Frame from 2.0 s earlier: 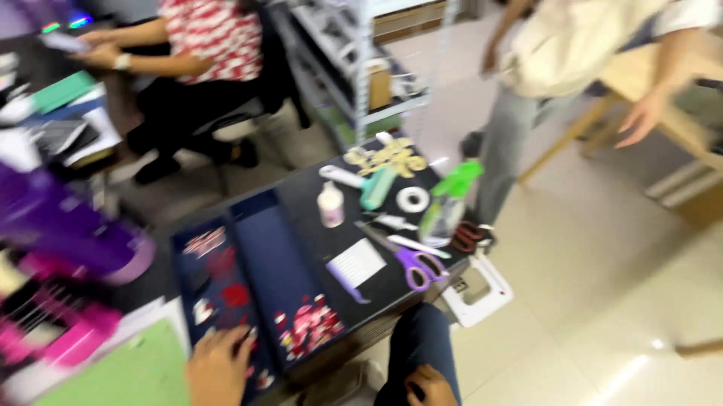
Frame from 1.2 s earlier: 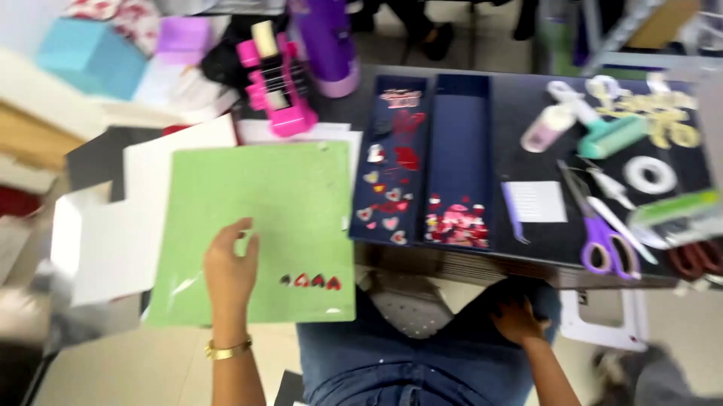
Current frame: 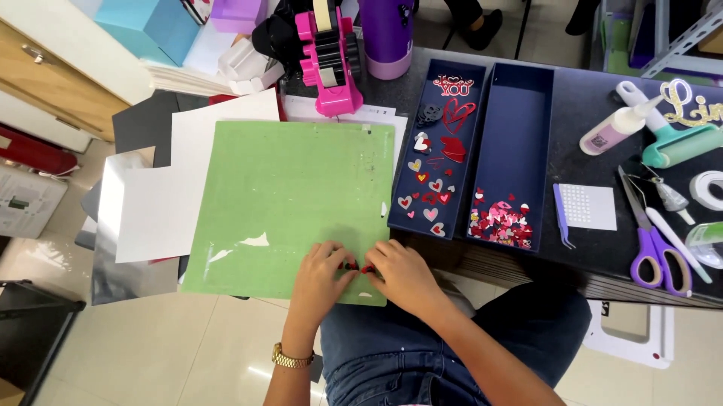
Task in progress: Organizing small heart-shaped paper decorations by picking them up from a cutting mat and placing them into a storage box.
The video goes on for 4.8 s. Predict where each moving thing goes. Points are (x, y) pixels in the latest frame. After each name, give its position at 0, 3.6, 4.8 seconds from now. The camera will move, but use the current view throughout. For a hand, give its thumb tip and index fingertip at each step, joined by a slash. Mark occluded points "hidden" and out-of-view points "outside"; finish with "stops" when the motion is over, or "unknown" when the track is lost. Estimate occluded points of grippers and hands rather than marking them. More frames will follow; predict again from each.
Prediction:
left hand: (354, 271)/(350, 266) (356, 258)/(354, 243) (321, 202)/(325, 192)
right hand: (372, 274)/(371, 267) (411, 291)/(410, 293) (461, 213)/(456, 209)

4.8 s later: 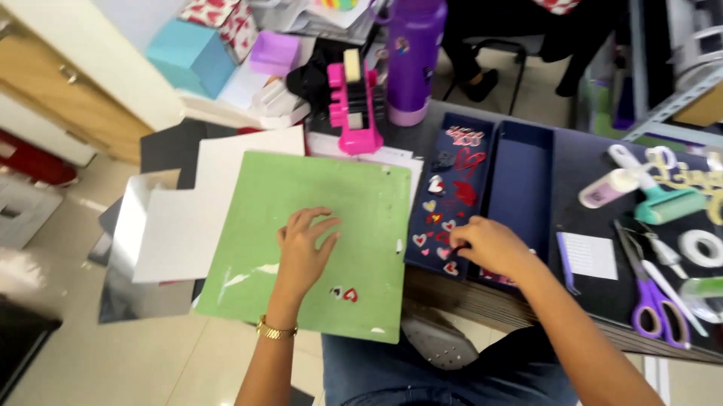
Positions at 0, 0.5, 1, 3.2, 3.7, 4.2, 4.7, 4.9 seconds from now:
green cutting mat: (311, 242) (311, 242) (311, 242) (311, 242) (285, 247) (23, 329) (214, 218) (212, 219)
left hand: (335, 236)/(340, 226) (334, 299)/(328, 286) (334, 299)/(332, 290) (326, 345)/(341, 344) (309, 335)/(305, 322) (158, 371)/(142, 364) (234, 285)/(233, 290) (223, 297)/(222, 301)
right hand: (462, 253)/(458, 250) (356, 296)/(348, 292) (350, 298)/(356, 294) unknown

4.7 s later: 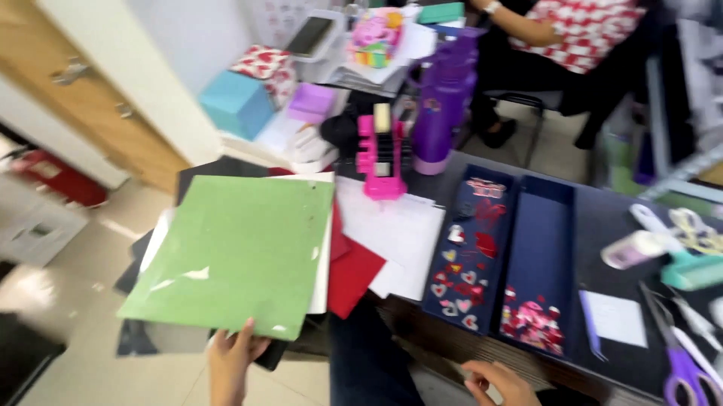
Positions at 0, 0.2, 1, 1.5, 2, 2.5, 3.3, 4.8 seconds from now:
green cutting mat: (237, 254) (234, 254) (281, 222) stops
white sheet of adhesive dots: (616, 319) (616, 319) (616, 319) (616, 319) (616, 319) (616, 319) (615, 339) (535, 252)
left hand: (250, 324)/(248, 328) (238, 335)/(236, 338) (441, 300)/(438, 285) (445, 300)/(437, 282) (452, 332)/(463, 331) (560, 385)/(556, 384) (530, 292)/(534, 287) (459, 303)/(460, 296)
right hand: (471, 384)/(464, 371) (515, 377)/(509, 364) (565, 330)/(571, 316) (583, 337)/(580, 330) outside/(668, 398) outside (636, 379)/(641, 343) (566, 269)/(568, 264)

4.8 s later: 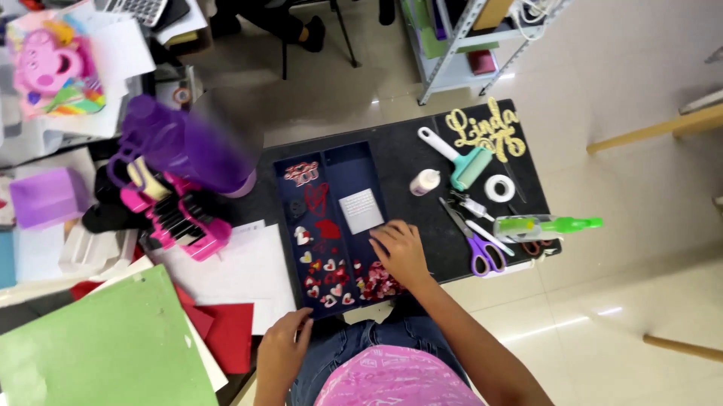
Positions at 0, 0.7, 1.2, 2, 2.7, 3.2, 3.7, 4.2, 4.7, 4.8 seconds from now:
left hand: (311, 322)/(312, 311) (487, 263)/(504, 253) (497, 274)/(505, 261) (505, 273)/(501, 273) (504, 278)/(502, 275) (530, 274)/(530, 273) (554, 279)/(554, 278) (553, 265)/(551, 259) (543, 252)/(543, 252) (540, 255)/(540, 256)
right hand: (373, 241)/(374, 236) (582, 265)/(578, 259) (536, 259)/(530, 264) (535, 267)/(529, 269) (545, 252)/(544, 261) (564, 257)/(561, 259) (563, 284)/(570, 288) (570, 265)/(569, 259) (574, 239)/(579, 233) (568, 237)/(572, 231)

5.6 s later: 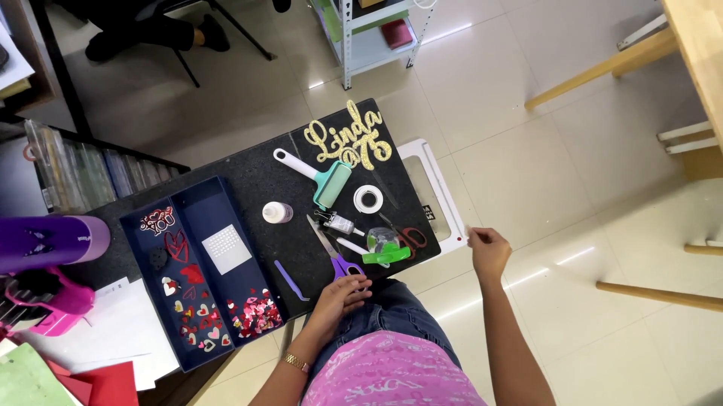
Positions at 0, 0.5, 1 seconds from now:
left hand: (356, 281)/(365, 278) (343, 272)/(351, 268) (349, 237)/(349, 255)
right hand: (470, 229)/(468, 231) (477, 219)/(474, 216) (398, 270)/(399, 228)

